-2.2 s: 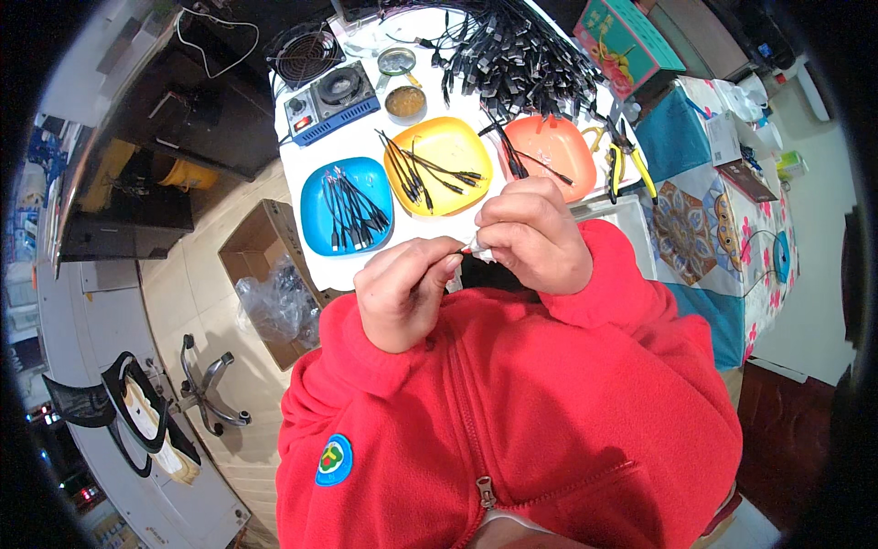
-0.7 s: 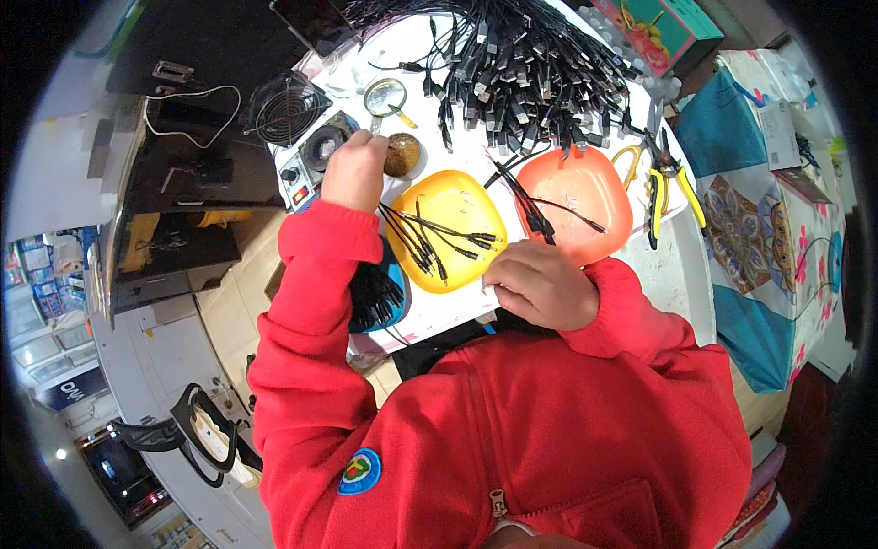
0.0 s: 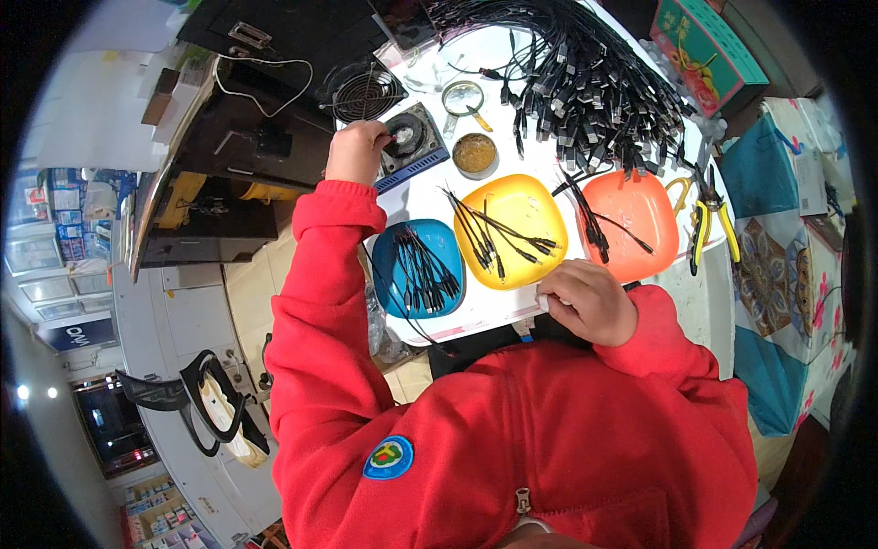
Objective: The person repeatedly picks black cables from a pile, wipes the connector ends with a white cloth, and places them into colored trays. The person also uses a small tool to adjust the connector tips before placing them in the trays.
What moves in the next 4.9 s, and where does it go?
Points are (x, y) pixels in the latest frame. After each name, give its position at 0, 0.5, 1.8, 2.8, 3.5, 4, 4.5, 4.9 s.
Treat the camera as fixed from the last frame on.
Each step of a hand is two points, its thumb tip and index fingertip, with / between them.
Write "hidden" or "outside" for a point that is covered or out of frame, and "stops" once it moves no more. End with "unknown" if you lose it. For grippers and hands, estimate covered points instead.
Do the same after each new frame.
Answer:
black multi-head cable bundle: (383, 285) (383, 290) (750, 359) (629, 300) hidden hidden hidden hidden
black multi-head cable bundle: hidden hidden hidden hidden hidden hidden (392, 257) (410, 307)
left hand: (384, 140)/(385, 130) (386, 139)/(390, 131) outside outside (401, 248)/(386, 256) (403, 250)/(396, 252) (389, 259)/(392, 248) (391, 283)/(403, 272)
right hand: (549, 301)/(549, 293) (550, 297)/(550, 287) (742, 367)/(733, 361) (629, 303)/(638, 303) outside outside (471, 205)/(487, 206) (466, 213)/(474, 209)

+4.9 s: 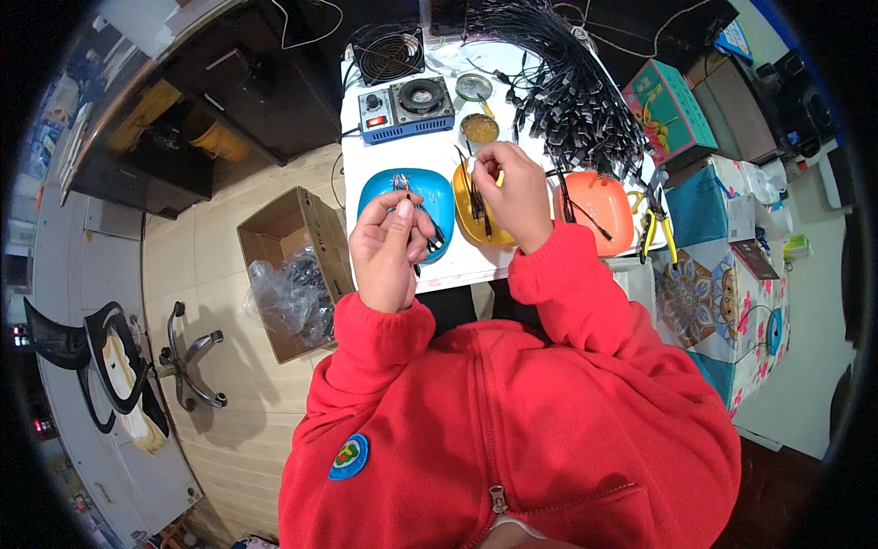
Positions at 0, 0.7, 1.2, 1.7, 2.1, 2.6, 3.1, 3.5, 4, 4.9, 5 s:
black multi-head cable bundle: (416, 233) (486, 269) (487, 232) (495, 256) (498, 254) (502, 247) (502, 236) (499, 247) (515, 266) (530, 253) (534, 260)
left hand: (405, 204)/(418, 197) (476, 225)/(483, 216) (482, 232)/(487, 224) (479, 249)/(497, 252) (487, 252)/(497, 242) (496, 253)/(502, 244) (499, 238)/(502, 232) (500, 240)/(503, 234) (516, 228)/(525, 217) (525, 250)/(533, 242) (526, 262)/(539, 253)
right hand: (475, 168)/(482, 166) (494, 245)/(497, 236) (508, 224)/(507, 211) (508, 240)/(495, 229) (521, 240)/(513, 235) (535, 226)/(527, 217) (571, 200)/(574, 204) (571, 195)/(577, 199) (531, 256)/(527, 253) (551, 238)/(541, 230) (548, 248)/(535, 237)

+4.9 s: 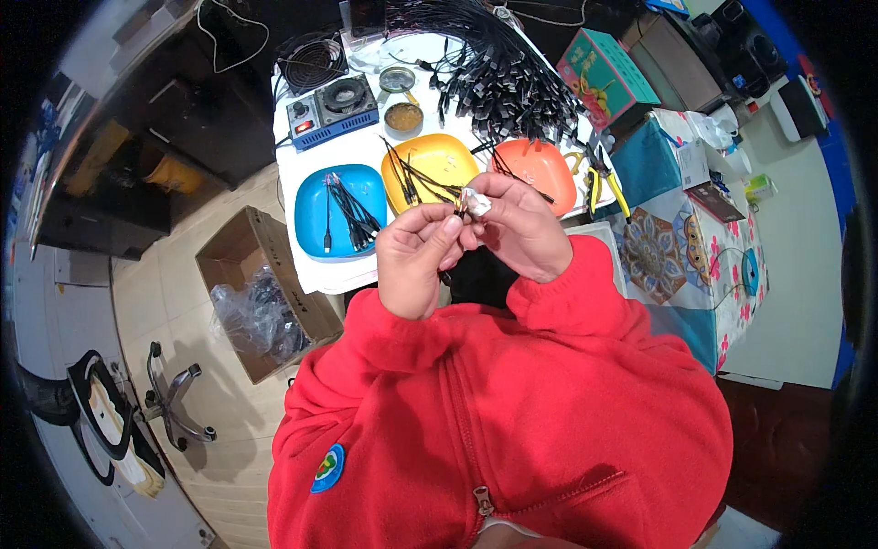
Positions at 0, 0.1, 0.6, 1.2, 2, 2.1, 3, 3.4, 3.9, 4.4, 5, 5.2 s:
black multi-head cable bundle: (458, 222) (464, 229) (441, 216) (417, 216) (493, 162) (485, 148) (421, 226) (421, 221) (430, 230) (441, 237) (451, 248) (447, 247)
left hand: (452, 220)/(461, 211) (456, 232)/(468, 222) (435, 220)/(445, 223) (413, 222)/(422, 222) (488, 109)/(500, 110) (484, 80)/(496, 84) (404, 232)/(418, 222) (413, 226)/(423, 216) (419, 236)/(427, 225) (430, 244)/(444, 230) (442, 257)/(455, 246) (442, 250)/(453, 237)
right hand: (476, 202)/(466, 198) (475, 214)/(461, 206) (527, 59)/(530, 62) (463, 54)/(479, 50) (520, 260)/(532, 264) (494, 294)/(508, 292) (443, 195)/(433, 179) (436, 218)/(438, 205) (447, 224)/(449, 210) (461, 224)/(451, 213) (468, 232)/(451, 220) (455, 230)/(444, 225)

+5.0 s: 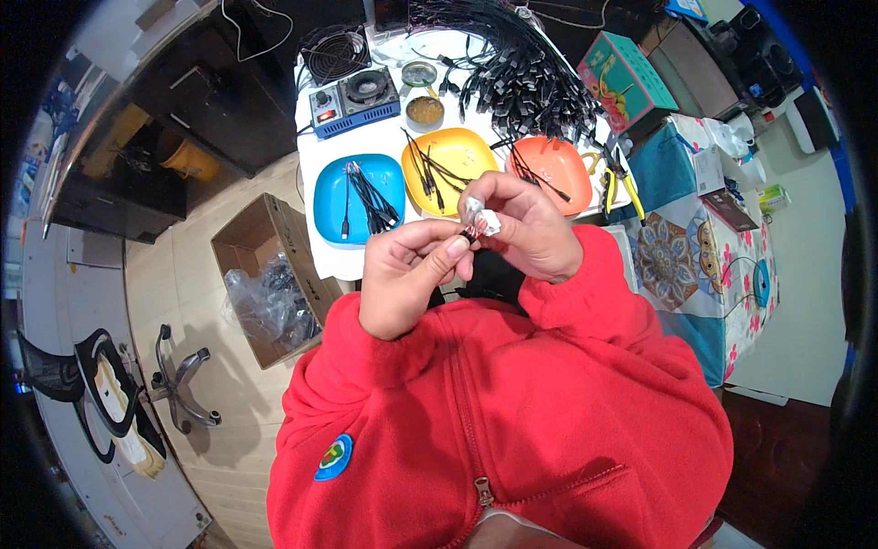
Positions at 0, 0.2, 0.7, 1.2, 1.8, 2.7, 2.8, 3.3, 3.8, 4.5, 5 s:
black multi-head cable bundle: (468, 236) (463, 235) (458, 230) (452, 230) (444, 258) (464, 261) (461, 262) (468, 260) (464, 263) (446, 287) (450, 285)
left hand: (458, 244)/(471, 234) (458, 238)/(470, 226) (449, 235)/(460, 226) (445, 235)/(455, 229) (434, 260)/(445, 262) (450, 281)/(458, 263) (451, 275)/(454, 264) (458, 284)/(466, 259) (451, 271)/(456, 258) (434, 290)/(442, 277) (441, 287)/(450, 278)
right hand: (484, 220)/(469, 209) (472, 219)/(461, 214) (468, 217)/(449, 206) (475, 186)/(461, 199) (510, 214)/(504, 205) (484, 259)/(477, 258) (493, 266)/(490, 246) (484, 252)/(473, 270) (484, 269)/(482, 251) (489, 254)/(489, 243) (470, 283)/(467, 264)

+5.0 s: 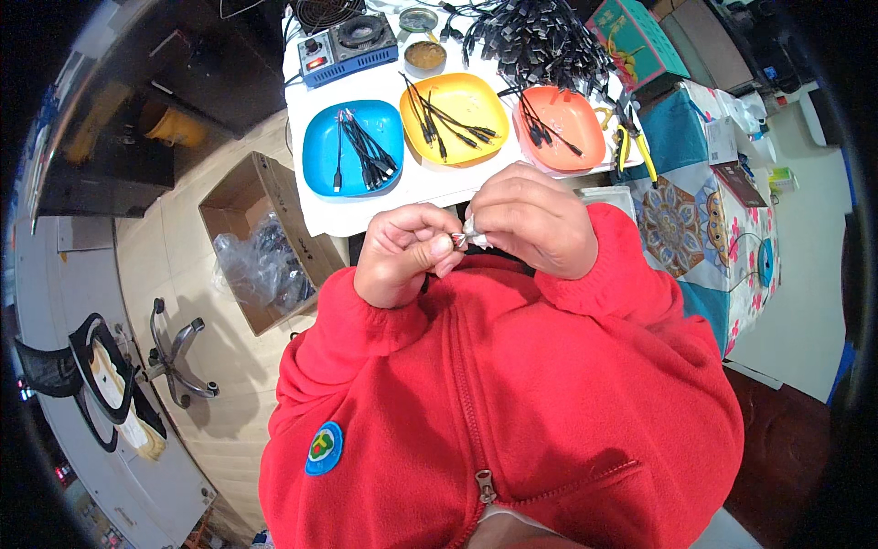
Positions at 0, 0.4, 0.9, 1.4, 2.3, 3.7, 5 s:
black multi-head cable bundle: (458, 240) (468, 234) (466, 236) (474, 251) (452, 199) (379, 198) (306, 173)
left hand: (447, 243)/(457, 233) (455, 233)/(465, 225) (458, 240)/(462, 233) (460, 248)/(478, 241) (440, 191)/(447, 185) (399, 55)/(401, 51) (340, 37)/(341, 37)
right hand: (480, 239)/(479, 217) (489, 222)/(479, 233) (483, 238)/(478, 233) (490, 247)/(493, 235) (500, 201)/(499, 178) (470, 208)/(461, 201) (471, 203)/(466, 198)

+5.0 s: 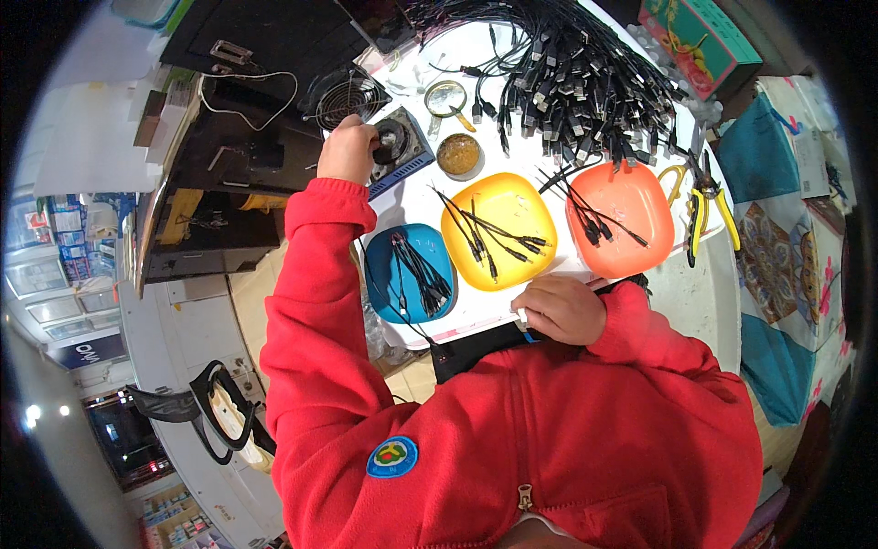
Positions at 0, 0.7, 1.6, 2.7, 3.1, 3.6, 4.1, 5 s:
black multi-head cable bundle: (377, 285) (585, 335) (633, 278) hidden hidden hidden hidden hidden
short black connector cable: hidden hidden hidden (406, 325) (434, 352) (455, 344) (420, 302) (455, 329)
short black connector cable: hidden hidden hidden hidden hidden hidden (484, 240) (482, 346)
left hand: (372, 140)/(373, 138) (578, 368)/(584, 324) (393, 275)/(390, 268) (405, 332)/(415, 328) (428, 356)/(438, 343) (442, 348)/(450, 343) (416, 313)/(423, 302) (438, 307)/(446, 289)
right hand: (527, 313)/(523, 308) (529, 389)/(508, 360) (636, 296)/(640, 297) (443, 308)/(433, 291) (424, 338)/(420, 327) (457, 332)/(455, 326) (475, 214)/(481, 202) (477, 327)/(481, 318)

